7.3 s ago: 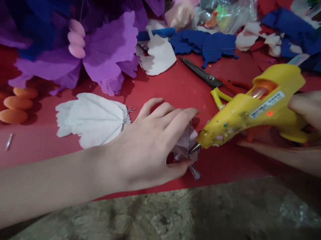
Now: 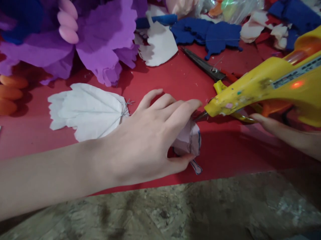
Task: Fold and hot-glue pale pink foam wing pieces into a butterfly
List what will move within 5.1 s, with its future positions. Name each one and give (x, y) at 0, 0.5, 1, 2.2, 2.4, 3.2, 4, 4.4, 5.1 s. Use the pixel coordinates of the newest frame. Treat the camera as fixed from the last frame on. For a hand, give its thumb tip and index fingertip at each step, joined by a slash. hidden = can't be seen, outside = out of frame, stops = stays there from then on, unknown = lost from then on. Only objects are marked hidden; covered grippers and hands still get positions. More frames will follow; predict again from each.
yellow hot glue gun: hidden (269, 92) outside (299, 57) (293, 62) stops
pale pink foam wing piece: (188, 141) (186, 140) (187, 138) (175, 131) (176, 130) (178, 130) stops
left hand: (189, 151)/(199, 115) (188, 149)/(200, 114) (189, 152)/(201, 111) (198, 196)/(189, 128) (202, 196)/(197, 134) (203, 195)/(204, 143) (202, 190)/(183, 144) (201, 185)/(180, 150) (200, 184)/(181, 147)

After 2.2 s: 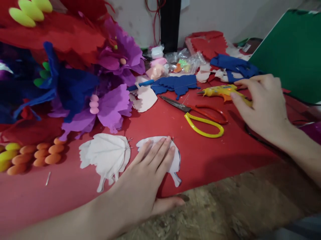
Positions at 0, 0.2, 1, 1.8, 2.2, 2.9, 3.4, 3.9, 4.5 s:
left hand: (185, 203)/(173, 150) (186, 201)/(179, 154) (186, 199)/(185, 160) (182, 195)/(170, 163) (181, 191)/(169, 168) (181, 191)/(169, 166) (181, 191)/(170, 165) (180, 188)/(172, 165) (180, 188)/(179, 158)
right hand: (229, 94)/(234, 86) (212, 124)/(204, 118) (184, 158)/(173, 147) (185, 160)/(173, 146) (184, 160)/(172, 145) (183, 164)/(171, 145) (183, 165)/(171, 140) (185, 164)/(176, 150) (194, 148)/(182, 143)

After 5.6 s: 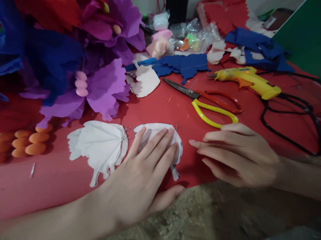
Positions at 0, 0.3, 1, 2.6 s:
pale pink foam wing piece: (163, 142) (159, 139) (159, 142) (125, 135)
left hand: (183, 183)/(177, 147) (178, 177)/(174, 143) (160, 128)/(154, 126) (125, 105)/(128, 112)
right hand: (203, 157)/(200, 152) (204, 155)/(201, 154) (199, 158)/(184, 143) (208, 131)/(207, 134)

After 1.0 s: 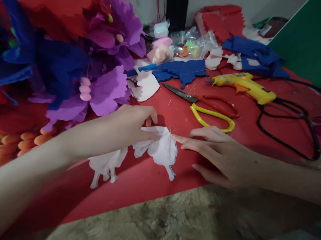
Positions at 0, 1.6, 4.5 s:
pale pink foam wing piece: (158, 145) (126, 138) hidden
left hand: (160, 131)/(153, 129) (127, 110)/(129, 116) unknown
right hand: (196, 161)/(182, 147) (204, 135)/(203, 138) (199, 141)/(217, 146)

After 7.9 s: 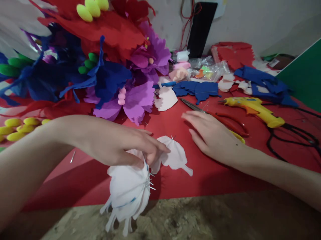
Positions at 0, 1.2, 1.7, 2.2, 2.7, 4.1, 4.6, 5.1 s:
pale pink foam wing piece: (128, 187) (162, 158) (160, 153) (153, 162) (152, 164) hidden hidden (151, 173)
stack of pale pink foam wings: (131, 203) (176, 146) (176, 146) (176, 146) (176, 146) (179, 151) (179, 144) (191, 93)
left hand: (150, 157)/(155, 173) (188, 137)/(177, 140) (171, 124)/(163, 132) (162, 142)/(162, 146) (156, 147)/(157, 147) unknown
right hand: (193, 131)/(179, 122) (195, 130)/(186, 139) (206, 130)/(202, 131) (195, 153)/(184, 150) (189, 135)/(184, 133) (176, 157)/(183, 151) (176, 153)/(174, 141) (195, 92)/(194, 85)

